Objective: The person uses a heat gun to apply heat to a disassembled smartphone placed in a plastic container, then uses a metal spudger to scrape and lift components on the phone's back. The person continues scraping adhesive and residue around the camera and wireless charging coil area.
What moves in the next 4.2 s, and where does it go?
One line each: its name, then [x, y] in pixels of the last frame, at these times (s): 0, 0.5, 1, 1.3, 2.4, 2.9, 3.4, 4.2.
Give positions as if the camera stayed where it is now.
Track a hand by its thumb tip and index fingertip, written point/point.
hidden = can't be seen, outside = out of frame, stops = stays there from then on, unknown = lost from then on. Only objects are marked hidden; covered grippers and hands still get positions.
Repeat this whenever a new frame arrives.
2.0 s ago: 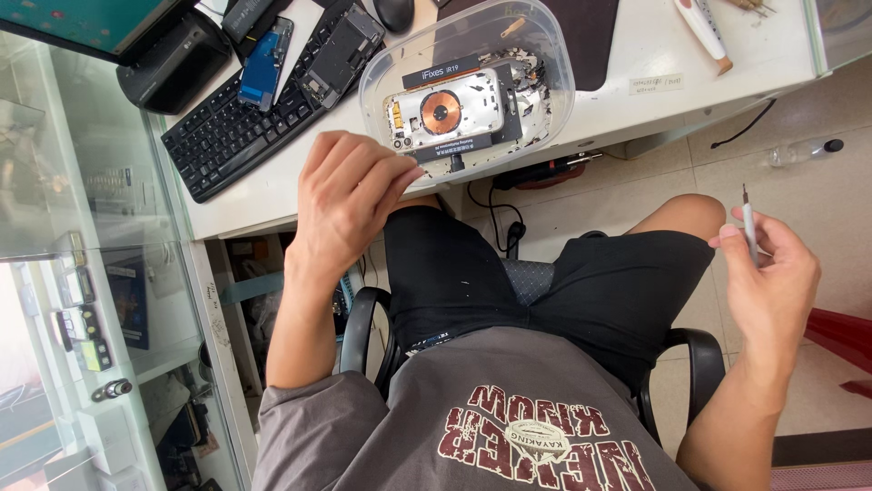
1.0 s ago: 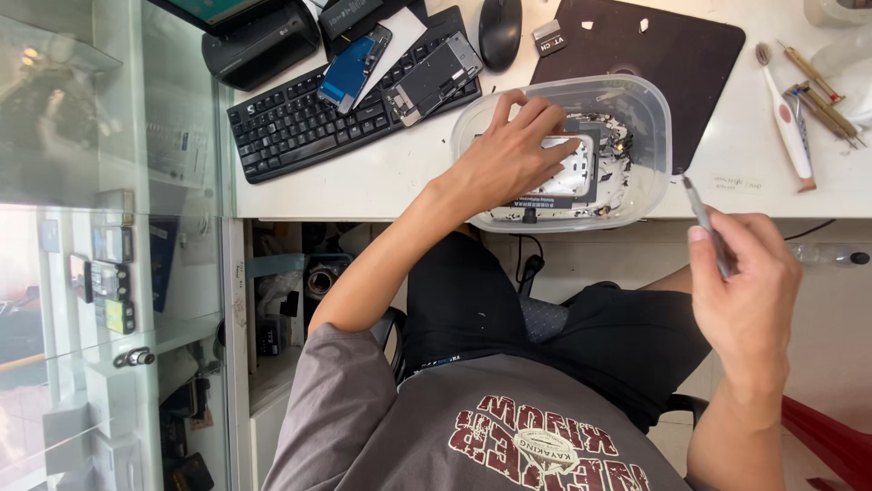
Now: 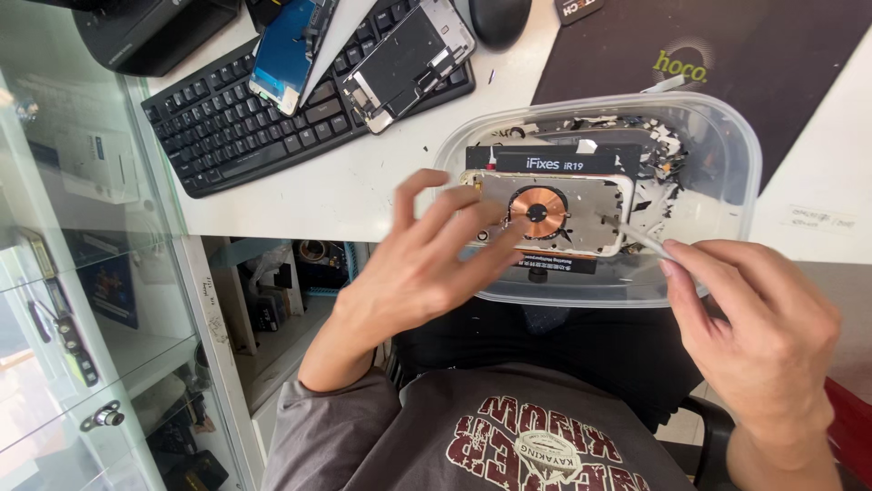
silver metal scraper tool: [657, 248] [664, 255] [670, 255] [668, 236] [540, 219] [539, 220] [539, 224] [535, 234]
left hand: [514, 258]/[527, 223] [468, 273]/[488, 249] [484, 280]/[505, 252] [481, 282]/[503, 256] [441, 309]/[414, 243] stops
right hand: [669, 263]/[675, 245] [702, 269]/[681, 243] [724, 273]/[676, 242] [729, 249]/[669, 225] [562, 219]/[537, 199] [566, 227]/[533, 203] [563, 231]/[534, 211] [568, 242]/[529, 223]

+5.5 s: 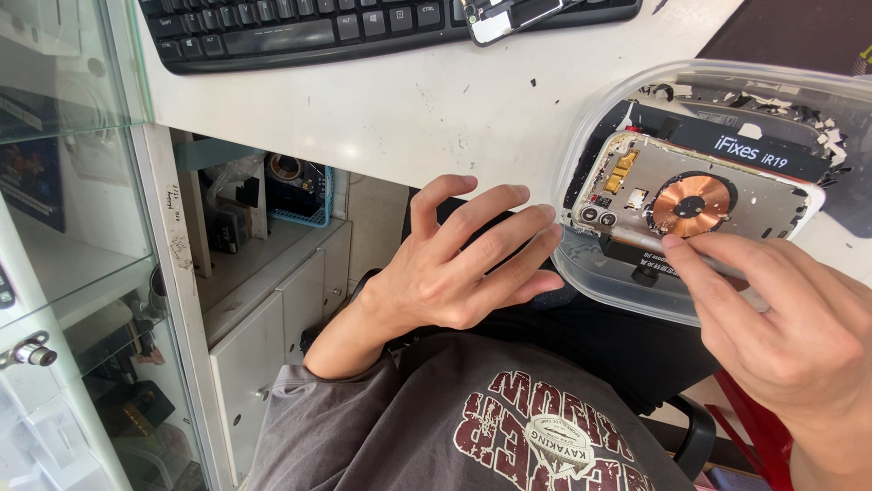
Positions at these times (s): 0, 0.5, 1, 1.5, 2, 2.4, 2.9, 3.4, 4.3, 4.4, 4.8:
silver metal scraper tool: [664, 247] [661, 249] [718, 272] [708, 286] [705, 279] [681, 282] [683, 292] [682, 298] [701, 298] [699, 297] [693, 296]
clear plastic container: [738, 195] [739, 194] [741, 202] [711, 189] stops
left hand: [553, 277]/[551, 230] [568, 288]/[561, 222] [585, 283]/[552, 219] [573, 309]/[548, 262] [543, 348]/[529, 335] [540, 332]/[532, 316] [532, 320]/[528, 304] [532, 317]/[525, 302] stops
right hand: [706, 260]/[676, 238] [703, 266]/[673, 241] [733, 292]/[734, 265] [724, 309]/[729, 280] [719, 310]/[724, 285] [687, 306]/[693, 281] [690, 318]/[694, 291] [682, 331]/[688, 293] [704, 331]/[710, 304] [705, 329]/[707, 302] [703, 325]/[696, 293]

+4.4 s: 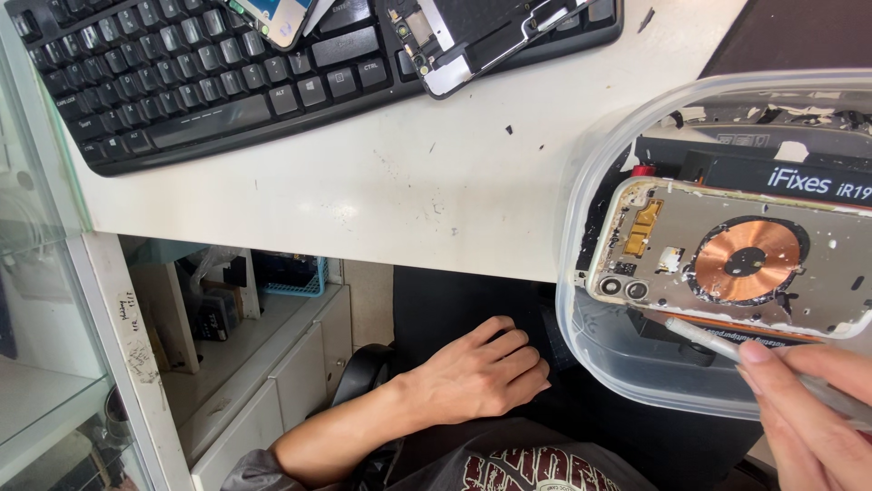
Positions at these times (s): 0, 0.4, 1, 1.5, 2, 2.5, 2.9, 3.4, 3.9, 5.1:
silver metal scraper tool: [736, 352] [729, 352] [708, 354] [712, 352] [710, 351] [695, 354] [696, 349] [703, 342] [722, 337] hidden
left hand: [543, 386]/[535, 367] [544, 385]/[536, 365] [545, 388]/[537, 368] [544, 387]/[536, 367] [543, 389]/[535, 369] [543, 388]/[535, 367] [543, 386]/[535, 367] [542, 387]/[532, 372] [543, 388]/[532, 375] [584, 426]/[573, 271]
right hand: [750, 388]/[749, 360] [747, 383]/[734, 352] [741, 389]/[709, 360] [743, 383]/[713, 357] [749, 388]/[713, 358] [753, 379]/[730, 351] [729, 375]/[700, 349] [721, 366]/[704, 335] [742, 366]/[737, 335] unknown

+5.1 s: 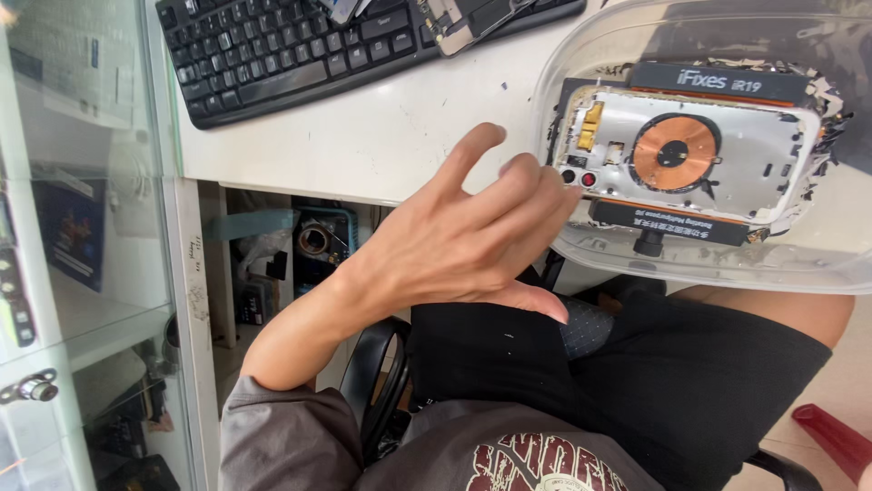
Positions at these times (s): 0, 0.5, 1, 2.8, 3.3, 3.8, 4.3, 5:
silver metal scraper tool: hidden hidden hidden hidden hidden hidden [773, 208] [766, 191]
disassembled smartphone in black clamp: hidden hidden [670, 151] [698, 150] stops
left hand: [569, 325]/[562, 182] [569, 326]/[496, 213] [564, 252]/[555, 200] [617, 283]/[604, 89] [606, 275]/[576, 89] [596, 154]/[547, 102] [592, 153]/[549, 98] [577, 251]/[576, 14]

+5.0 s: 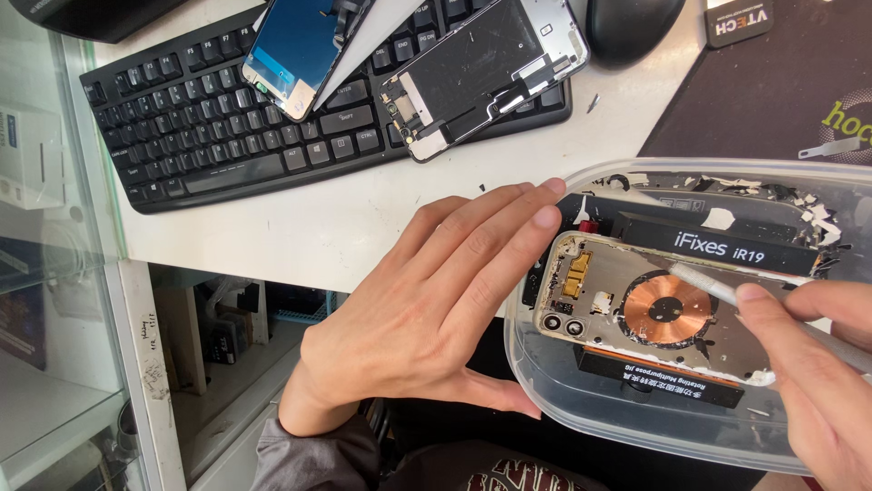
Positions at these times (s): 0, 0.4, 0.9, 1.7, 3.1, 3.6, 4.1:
silver metal scraper tool: [738, 299] [715, 291] [749, 301] [734, 293] [696, 281] [690, 279] [701, 278]
left hand: [548, 435]/[541, 205] [559, 422]/[545, 214] [551, 425]/[549, 212] [553, 423]/[552, 216] [546, 434]/[560, 222] [547, 433]/[562, 228] [542, 438]/[559, 229]
right hand: [778, 348]/[746, 297] [773, 341]/[729, 293] [787, 340]/[756, 293] [786, 343]/[736, 287] [738, 323]/[699, 272] [737, 323]/[693, 268] [734, 319]/[685, 257]

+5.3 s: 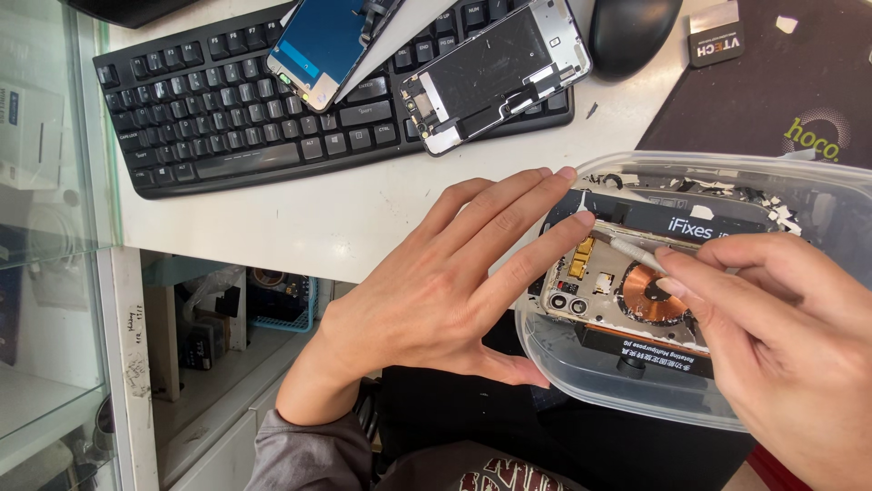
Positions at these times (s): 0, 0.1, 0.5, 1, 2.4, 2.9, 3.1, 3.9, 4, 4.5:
silver metal scraper tool: [662, 266] [662, 266] [670, 268] [681, 264] [671, 254] [677, 263] [672, 263] [692, 255] [690, 253] [678, 252]
right hand: [685, 284]/[668, 250] [686, 283]/[669, 250] [707, 309]/[668, 255] [712, 292]/[672, 244] [704, 277]/[667, 239] [695, 273]/[680, 243] [693, 283]/[673, 245] [722, 279]/[673, 234] [721, 280]/[674, 235] [702, 283]/[667, 243]

